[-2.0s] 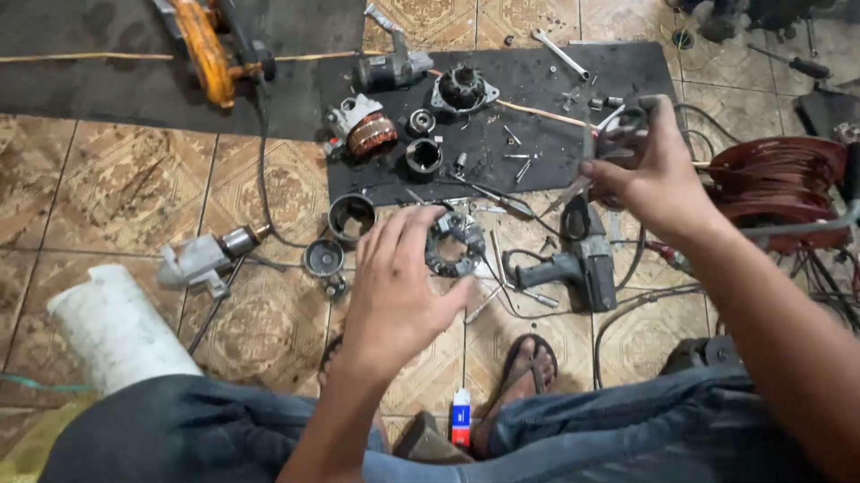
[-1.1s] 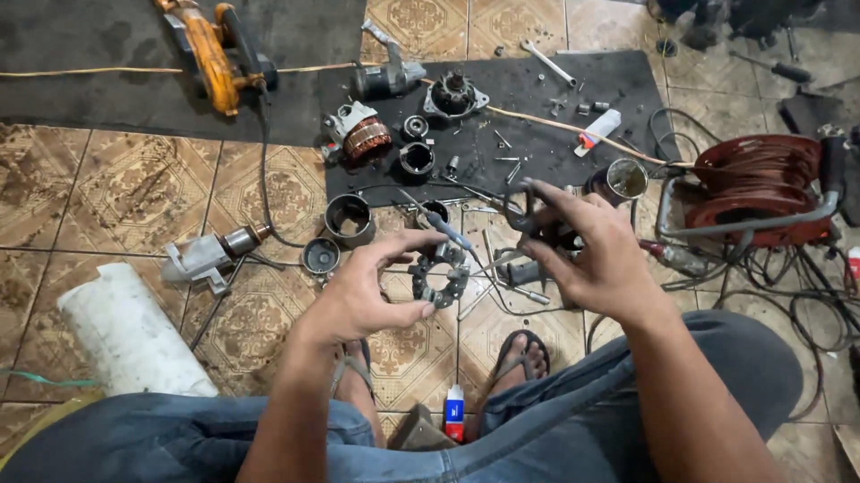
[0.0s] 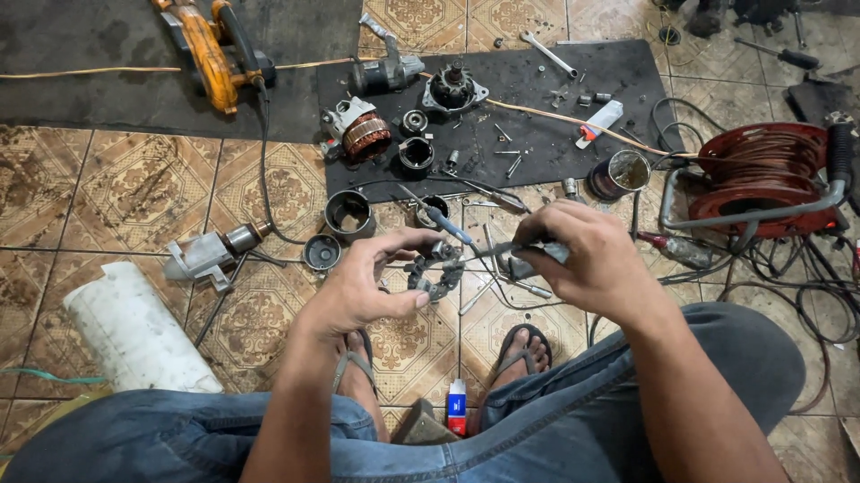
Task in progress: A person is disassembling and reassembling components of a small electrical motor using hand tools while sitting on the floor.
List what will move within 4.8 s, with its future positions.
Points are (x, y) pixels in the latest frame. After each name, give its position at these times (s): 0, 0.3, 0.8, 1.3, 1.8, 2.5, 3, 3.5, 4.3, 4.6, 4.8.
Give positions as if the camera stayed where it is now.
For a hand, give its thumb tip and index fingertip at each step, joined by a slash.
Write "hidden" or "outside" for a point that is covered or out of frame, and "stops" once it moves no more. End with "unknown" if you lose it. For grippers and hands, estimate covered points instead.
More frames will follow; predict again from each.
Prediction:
ring-shaped motor brush holder: (434, 270) (431, 268) (431, 277) (430, 277) (427, 273) (438, 273) (443, 286) (445, 287) (436, 265) (434, 266) (425, 265)
black-handled scissors: (511, 248) (517, 249) (511, 255) (510, 260) (504, 254) (469, 233) (478, 247) (489, 243) (520, 233) (517, 226) (528, 208)
left hand: (425, 305)/(438, 241) (421, 300)/(434, 239) (413, 298)/(445, 251) (416, 296)/(445, 258) (410, 293)/(444, 251) (421, 303)/(448, 244) (428, 317)/(455, 254) (435, 321)/(452, 256) (430, 302)/(436, 232) (426, 300)/(439, 233) (425, 293)/(421, 239)
right hand: (525, 257)/(515, 230) (528, 242)/(526, 238) (516, 241)/(509, 256) (512, 252)/(507, 272) (510, 239)/(506, 253) (486, 244)/(480, 227) (477, 238)/(476, 240) (483, 236)/(475, 245) (505, 241)/(496, 237) (515, 221)/(508, 231) (515, 203)/(517, 205)

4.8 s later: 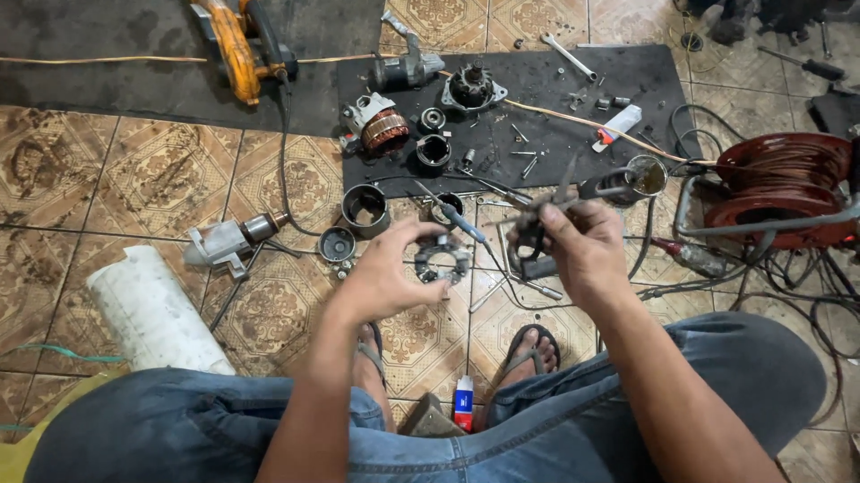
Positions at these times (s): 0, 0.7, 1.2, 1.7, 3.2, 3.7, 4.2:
ring-shaped motor brush holder: (442, 262) (441, 302) (429, 336) (429, 336) (429, 336) (429, 336) (415, 310)
black-handled scissors: (554, 209) (492, 235) (471, 226) (476, 199) (292, 314) (301, 315) (380, 250)
left hand: (445, 290)/(442, 235) (447, 313)/(435, 302) (442, 225)/(444, 227) (485, 193)/(472, 184) (292, 320)/(291, 307) (296, 326)/(292, 292) (376, 258)/(387, 230)
right hand: (541, 204)/(542, 206) (501, 228)/(500, 223) (476, 240)/(480, 235) (769, 346)/(770, 339) unknown

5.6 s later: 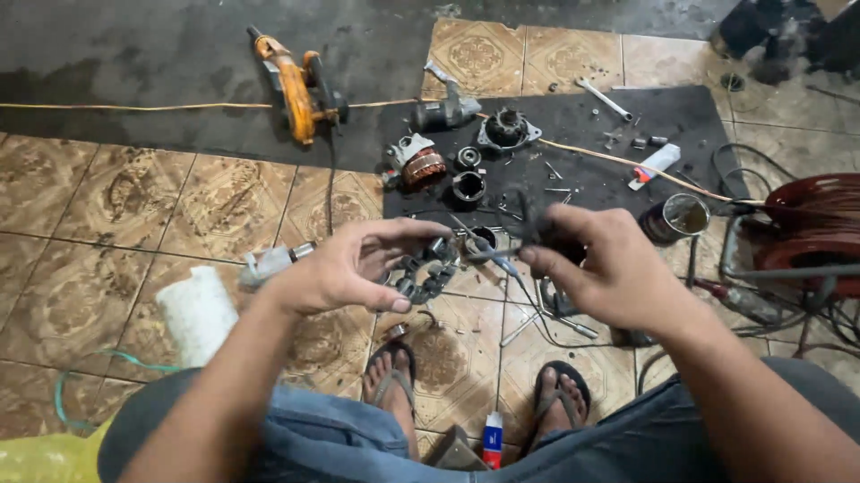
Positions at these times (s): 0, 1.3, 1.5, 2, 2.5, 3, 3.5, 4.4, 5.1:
ring-shaped motor brush holder: (426, 270) (434, 273) (435, 277) (456, 323) (430, 259) (433, 256) (437, 263) (394, 240) (454, 275)
black-handled scissors: (529, 247) (491, 246) (488, 249) (494, 282) (495, 250) (504, 267) (489, 279) (427, 236) (497, 286)
left hand: (392, 308)/(442, 230) (410, 305)/(445, 240) (411, 310)/(449, 244) (429, 355)/(479, 277) (427, 301)/(433, 228) (431, 293)/(438, 218) (434, 300)/(444, 224) (384, 277)/(390, 203) (425, 305)/(457, 234)
right hand: (530, 257)/(529, 255) (501, 260)/(524, 253) (500, 266)/(522, 257) (488, 311)/(503, 284) (493, 264)/(515, 258) (498, 261)/(503, 264) (487, 272)/(477, 272) (517, 283)/(500, 280) (519, 229)/(521, 215)

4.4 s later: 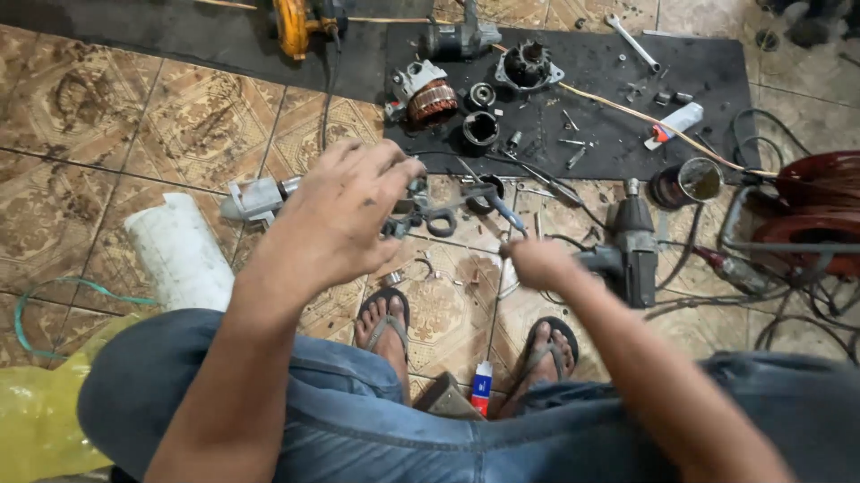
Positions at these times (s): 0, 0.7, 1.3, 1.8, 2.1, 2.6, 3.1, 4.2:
ring-shaped motor brush holder: (407, 208) (470, 249) (487, 275) (487, 273) (492, 278) (485, 273) (478, 270) (477, 252)
black-handled scissors: (454, 205) (532, 266) (570, 299) (571, 312) (578, 328) (556, 312) (552, 310) (545, 292)
small metal brush spring: hidden (552, 179) (575, 249) (542, 264) (552, 273) (573, 293) (560, 298) (531, 273)
left hand: (403, 247)/(418, 165) (449, 280)/(494, 206) (466, 323)/(521, 239) (456, 324)/(516, 241) (457, 327)/(516, 247) (447, 302)/(519, 245) (444, 298)/(513, 237) (452, 298)/(501, 218)
right hand: (525, 262)/(506, 258) (547, 206)/(550, 191) (585, 275)/(579, 245) (554, 287)/(551, 257) (566, 300)/(565, 296) (587, 294)/(586, 290) (576, 296)/(565, 287) (551, 283)/(543, 271)

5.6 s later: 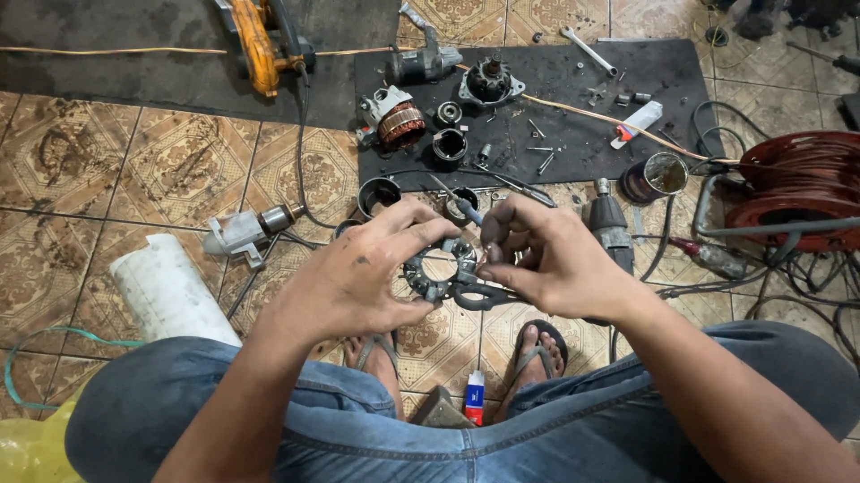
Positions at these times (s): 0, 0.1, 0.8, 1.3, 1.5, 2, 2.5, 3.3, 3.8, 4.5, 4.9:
ring-shaped motor brush holder: (439, 267) (438, 266) (434, 263) (426, 237) (435, 241) (457, 244) (473, 242) (467, 247) (455, 246) (456, 256) (452, 257)
black-handled scissors: (504, 295) (505, 294) (500, 285) (503, 314) (492, 319) (482, 302) stops
small metal brush spring: (481, 262) hidden hidden hidden hidden hidden hidden hidden (483, 224) (477, 253) (473, 249)
left hand: (420, 308)/(455, 231) (420, 306)/(454, 230) (415, 305)/(449, 229) (422, 273)/(430, 194) (434, 276)/(433, 198) (447, 262)/(458, 205) (452, 237)/(473, 204) (460, 249)/(467, 208) (452, 281)/(461, 211) (448, 286)/(463, 223) (443, 285)/(457, 223)
right hand: (488, 278)/(489, 248) (486, 275)/(498, 261) (523, 321)/(482, 280) (530, 315)/(519, 318) (507, 306)/(488, 292) (470, 250)/(480, 233) (475, 238)/(491, 234) (475, 242)/(492, 235) (492, 234)/(489, 217) (487, 254)/(494, 248) (483, 250)/(488, 255)

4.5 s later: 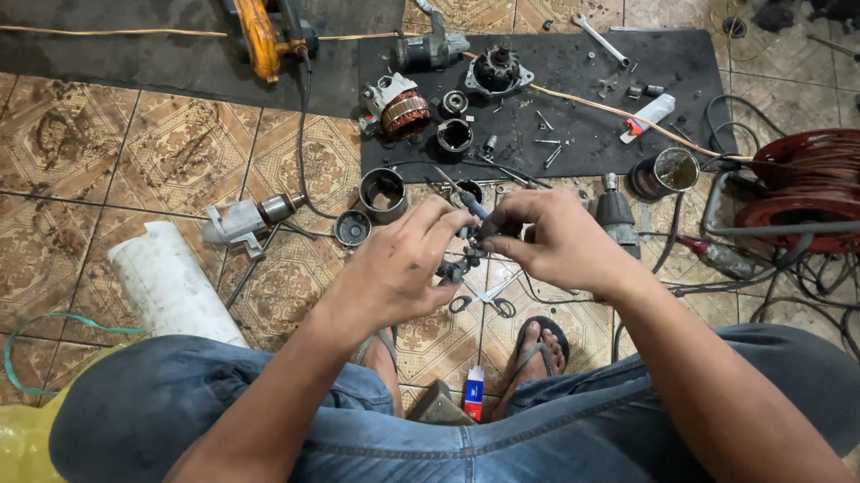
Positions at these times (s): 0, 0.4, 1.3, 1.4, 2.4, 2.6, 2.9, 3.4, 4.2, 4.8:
ring-shaped motor brush holder: (460, 250) (455, 251) (455, 271) (458, 270) (459, 232) (460, 234) (469, 240) (469, 251) (467, 256) (462, 260)
small metal brush spring: (481, 247) (477, 243) (484, 250) (485, 252) (497, 230) (494, 228) (498, 229) (501, 237) (498, 245) (492, 255)
left hand: (451, 280)/(468, 215) (446, 278)/(461, 215) (447, 304)/(470, 230) (449, 305)/(469, 227) (458, 273)/(487, 226) (460, 274)/(487, 225) (472, 283)/(494, 237) (468, 303)/(498, 254) (460, 308)/(479, 262) (458, 309)/(477, 266)
right hand: (491, 248)/(499, 242) (488, 243)/(492, 249) (486, 266)/(484, 267) (500, 259)/(493, 256) (505, 235)/(500, 226) (506, 233)/(502, 224) (510, 235)/(511, 226) (516, 243)/(514, 236) (520, 253)/(510, 250) (515, 263)/(503, 260)

